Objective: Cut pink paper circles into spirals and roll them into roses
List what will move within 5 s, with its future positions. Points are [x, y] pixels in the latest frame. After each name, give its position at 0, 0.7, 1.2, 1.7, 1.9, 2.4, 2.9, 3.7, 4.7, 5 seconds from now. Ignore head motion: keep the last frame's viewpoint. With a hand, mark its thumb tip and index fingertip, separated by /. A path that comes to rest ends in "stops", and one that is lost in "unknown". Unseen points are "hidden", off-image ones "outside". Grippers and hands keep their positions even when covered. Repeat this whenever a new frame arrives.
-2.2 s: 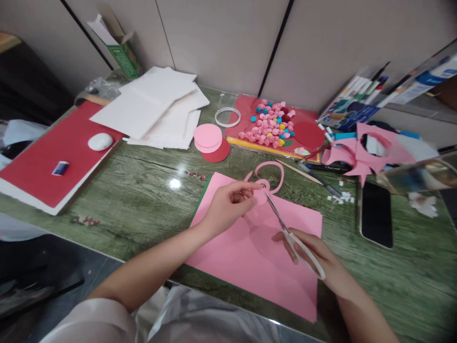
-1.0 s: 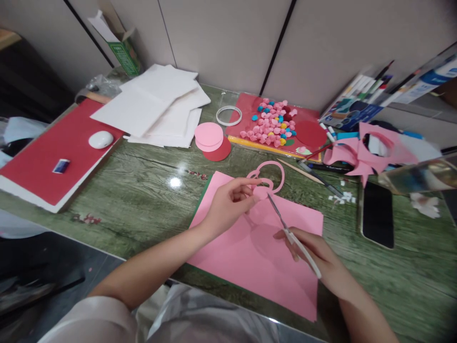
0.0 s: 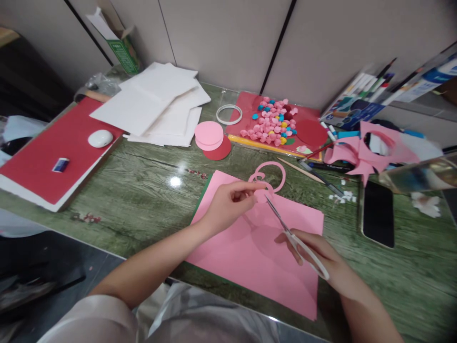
white-handled scissors: [293, 235] [295, 239] [296, 243] [298, 256] [297, 260] [299, 265] [320, 214] stops
pink paper spiral: [266, 183] [267, 184] [266, 188] [261, 198] [259, 203] [258, 210] [264, 207] [273, 209] [269, 213] [267, 216]
left hand: [258, 198]/[266, 187] [257, 204]/[271, 195] [253, 210]/[271, 205] [246, 221]/[265, 222] [242, 227]/[263, 233] [243, 230]/[263, 235] [253, 213]/[262, 204] [266, 213]/[264, 211] [268, 222]/[273, 197] [263, 223]/[274, 204]
right hand: [293, 244]/[278, 240] [294, 246]/[279, 243] [300, 252]/[285, 246] [302, 259]/[290, 259] [301, 265]/[290, 270] [304, 272]/[292, 273] [314, 218]/[316, 215] [295, 223]/[287, 216] [282, 226]/[277, 217] [285, 227]/[278, 217]

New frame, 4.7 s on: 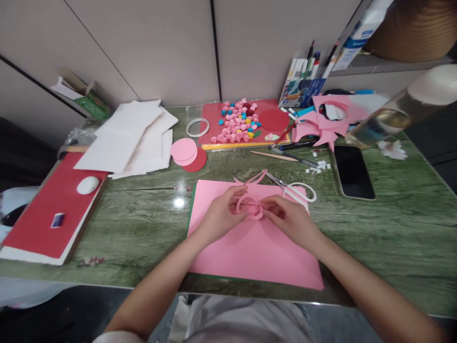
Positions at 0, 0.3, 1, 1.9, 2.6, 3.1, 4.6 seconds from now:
pink paper spiral: [251, 204] [251, 207] [255, 208] [250, 207] [259, 197] [260, 204] [266, 214]
left hand: [249, 212]/[249, 189] [248, 214]/[252, 194] [250, 206]/[254, 195] [244, 207]/[251, 196] [251, 207]/[244, 179] [261, 220]/[260, 206] [249, 226]/[263, 218]
right hand: [266, 212]/[261, 205] [267, 212]/[260, 205] [269, 216]/[261, 215] [274, 214]/[257, 200] [271, 202]/[270, 202] [267, 206]/[265, 204] [279, 193]/[265, 191]

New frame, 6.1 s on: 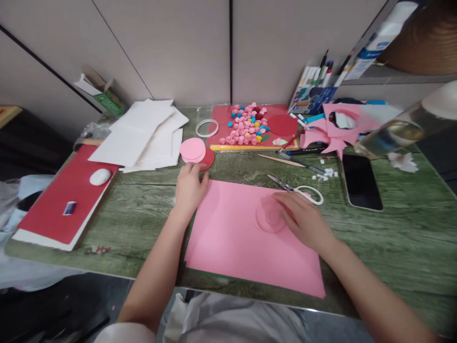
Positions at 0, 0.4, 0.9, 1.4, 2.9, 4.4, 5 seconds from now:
pink paper spiral: [271, 213] [265, 203] stops
thin white tape roll: [207, 128] [207, 128] [214, 111] [253, 175] [252, 188] stops
left hand: [207, 174]/[207, 166] [218, 150]/[220, 142] [215, 122]/[215, 121] [253, 181]/[253, 183] [262, 208]/[266, 202] [261, 204]/[264, 201] [261, 208]/[267, 203]
right hand: [281, 210]/[272, 198] [285, 205]/[276, 200] [285, 231]/[290, 231] [286, 199]/[283, 200] [278, 201]/[278, 201] [275, 199]/[271, 195] [276, 201]/[275, 201]

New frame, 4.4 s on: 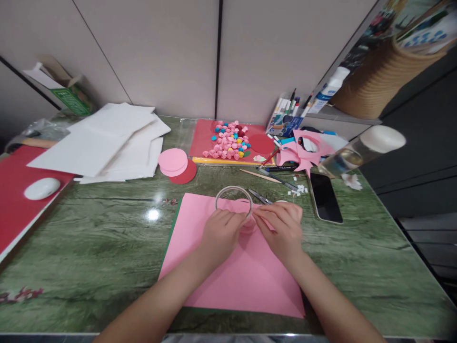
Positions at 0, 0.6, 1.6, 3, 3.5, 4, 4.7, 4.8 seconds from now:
thin white tape roll: [233, 205] [236, 205] [197, 186] [204, 193] stops
small piece of white tape: hidden hidden [270, 196] [249, 223] [253, 213] [249, 217] stops
left hand: [244, 222]/[247, 218] [245, 226]/[250, 221] [209, 196]/[210, 188] [251, 225]/[250, 229] [236, 226]/[243, 224] [237, 229]/[242, 227] stops
right hand: [258, 217]/[254, 213] [258, 218]/[258, 218] [283, 199]/[273, 197] [254, 220]/[253, 218] [261, 208]/[255, 213] [254, 215]/[249, 219] stops

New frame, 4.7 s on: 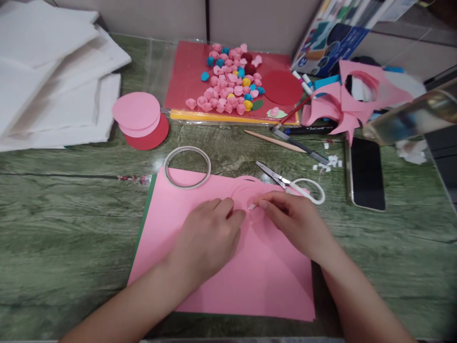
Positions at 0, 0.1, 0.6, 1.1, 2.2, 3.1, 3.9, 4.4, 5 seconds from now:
left hand: [233, 222]/[240, 217] [233, 223]/[240, 218] [234, 226]/[242, 219] [234, 225]/[240, 220] [240, 228]/[248, 214] [235, 228]/[246, 215] [237, 227]/[246, 213] [235, 231]/[247, 217] [234, 230]/[249, 225]
right hand: [262, 203]/[253, 207] [263, 203]/[254, 207] [262, 201]/[252, 202] [261, 203]/[252, 206] [263, 204]/[253, 203] [268, 207]/[256, 197] [269, 222]/[252, 206] [266, 225]/[255, 204] [268, 232]/[260, 225]

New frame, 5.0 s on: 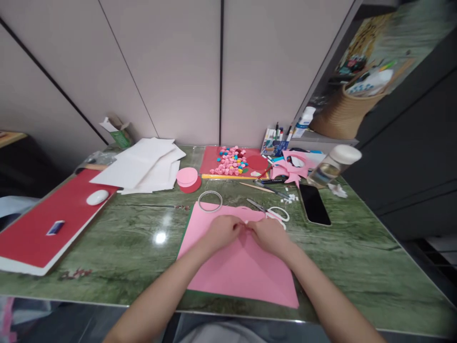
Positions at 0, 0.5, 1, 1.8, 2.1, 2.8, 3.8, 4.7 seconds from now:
pink paper spiral: [244, 218] [243, 220] [246, 222] [245, 223] [245, 224] [246, 223] [246, 227] [246, 227]
left hand: [237, 226]/[245, 227] [227, 215]/[233, 213] [232, 224]/[233, 223] [233, 224]/[232, 223] [234, 225]/[231, 224] [235, 224]/[234, 225] [246, 233]/[250, 234] [242, 223]/[242, 227]
right hand: [255, 228]/[252, 230] [257, 218]/[250, 215] [255, 216]/[250, 215] [252, 217]/[247, 217] [251, 218]/[247, 218] [253, 214]/[248, 212] [248, 233]/[252, 238] [245, 222]/[248, 226]

